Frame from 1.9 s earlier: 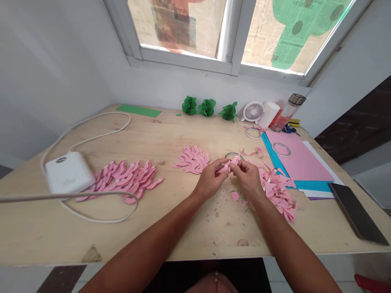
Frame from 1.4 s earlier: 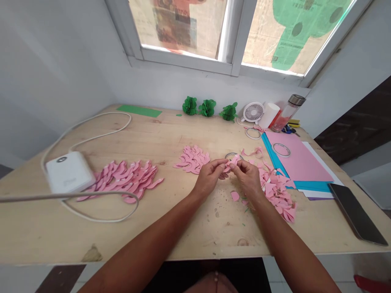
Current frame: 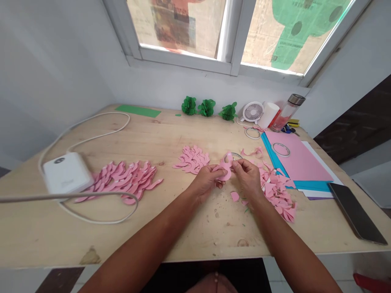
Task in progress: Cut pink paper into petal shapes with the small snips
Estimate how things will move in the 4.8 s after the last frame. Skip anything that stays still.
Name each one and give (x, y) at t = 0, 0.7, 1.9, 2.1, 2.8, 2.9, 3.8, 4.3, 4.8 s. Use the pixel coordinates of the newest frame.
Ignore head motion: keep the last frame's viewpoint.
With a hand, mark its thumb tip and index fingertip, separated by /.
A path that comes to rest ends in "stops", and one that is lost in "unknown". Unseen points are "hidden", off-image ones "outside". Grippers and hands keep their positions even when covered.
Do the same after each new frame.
left hand: (229, 171)/(226, 174) (224, 167)/(221, 169) (231, 165)/(232, 163) stops

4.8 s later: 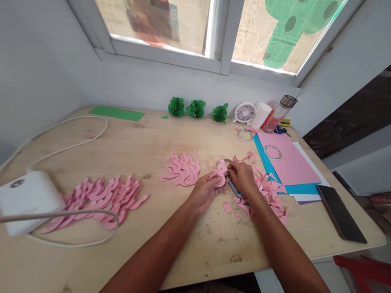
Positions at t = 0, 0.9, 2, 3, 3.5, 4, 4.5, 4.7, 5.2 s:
curved pink paper petal: (221, 174) (222, 175) (223, 174) (223, 176) (223, 174) (219, 172) (214, 170) stops
left hand: (224, 179)/(224, 176) (226, 179)/(225, 181) (226, 180)/(228, 176) (227, 180)/(227, 178) (227, 180)/(228, 178) (223, 177)/(219, 178) (218, 176)/(213, 175) (217, 176)/(212, 177) (219, 177)/(215, 177)
right hand: (230, 170)/(228, 170) (230, 169)/(228, 171) (231, 169)/(229, 169) (231, 170)/(230, 172) (235, 165)/(233, 167) (237, 162)/(236, 163) (222, 170)/(222, 170) (219, 172)/(219, 171) (220, 172)/(220, 173)

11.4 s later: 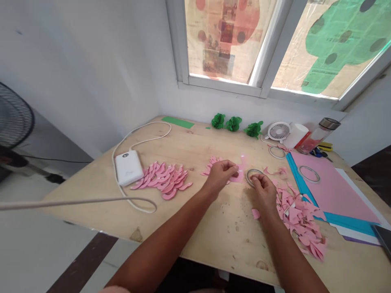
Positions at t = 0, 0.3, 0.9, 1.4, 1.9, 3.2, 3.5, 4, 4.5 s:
curved pink paper petal: (239, 171) (173, 178) (168, 178) (175, 182) stops
left hand: (238, 170)/(237, 175) (179, 175)/(178, 178) (178, 187)/(177, 176) (183, 190)/(179, 174) (177, 188)/(177, 177) (248, 179)/(254, 172) (250, 181)/(255, 171) (250, 183)/(256, 175) (249, 183)/(255, 175)
right hand: (253, 178)/(251, 178) (252, 179)/(250, 178) (253, 179)/(251, 178) (253, 179)/(251, 179) (271, 175)/(268, 175) (261, 181)/(259, 179) stops

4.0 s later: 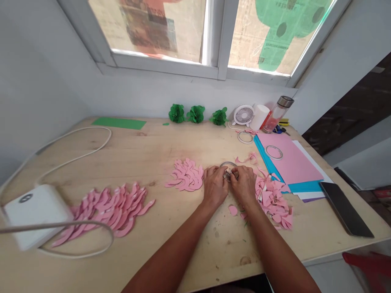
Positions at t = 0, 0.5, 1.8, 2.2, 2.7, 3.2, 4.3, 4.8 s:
curved pink paper petal: hidden hidden hidden hidden hidden hidden (179, 176) (185, 182)
left hand: (224, 180)/(229, 169) (223, 180)/(228, 169) (227, 180)/(232, 174) (225, 180)/(232, 173) (206, 171)/(210, 166) (176, 172)/(178, 167) (176, 173)/(177, 175) (183, 170)/(181, 173)

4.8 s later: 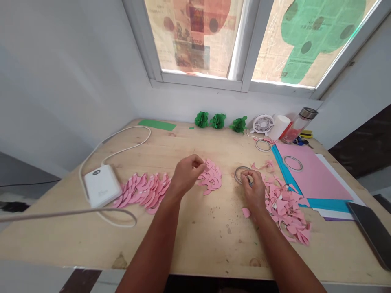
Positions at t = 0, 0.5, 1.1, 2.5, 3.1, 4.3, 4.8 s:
curved pink paper petal: (206, 177) (232, 187) (234, 184) (236, 180) stops
left hand: (205, 166)/(203, 169) (231, 174)/(228, 176) (233, 179)/(232, 180) (239, 179)/(237, 179) stops
right hand: (243, 176)/(243, 177) (233, 182)/(233, 184) (234, 179)/(234, 181) (238, 176)/(238, 177) stops

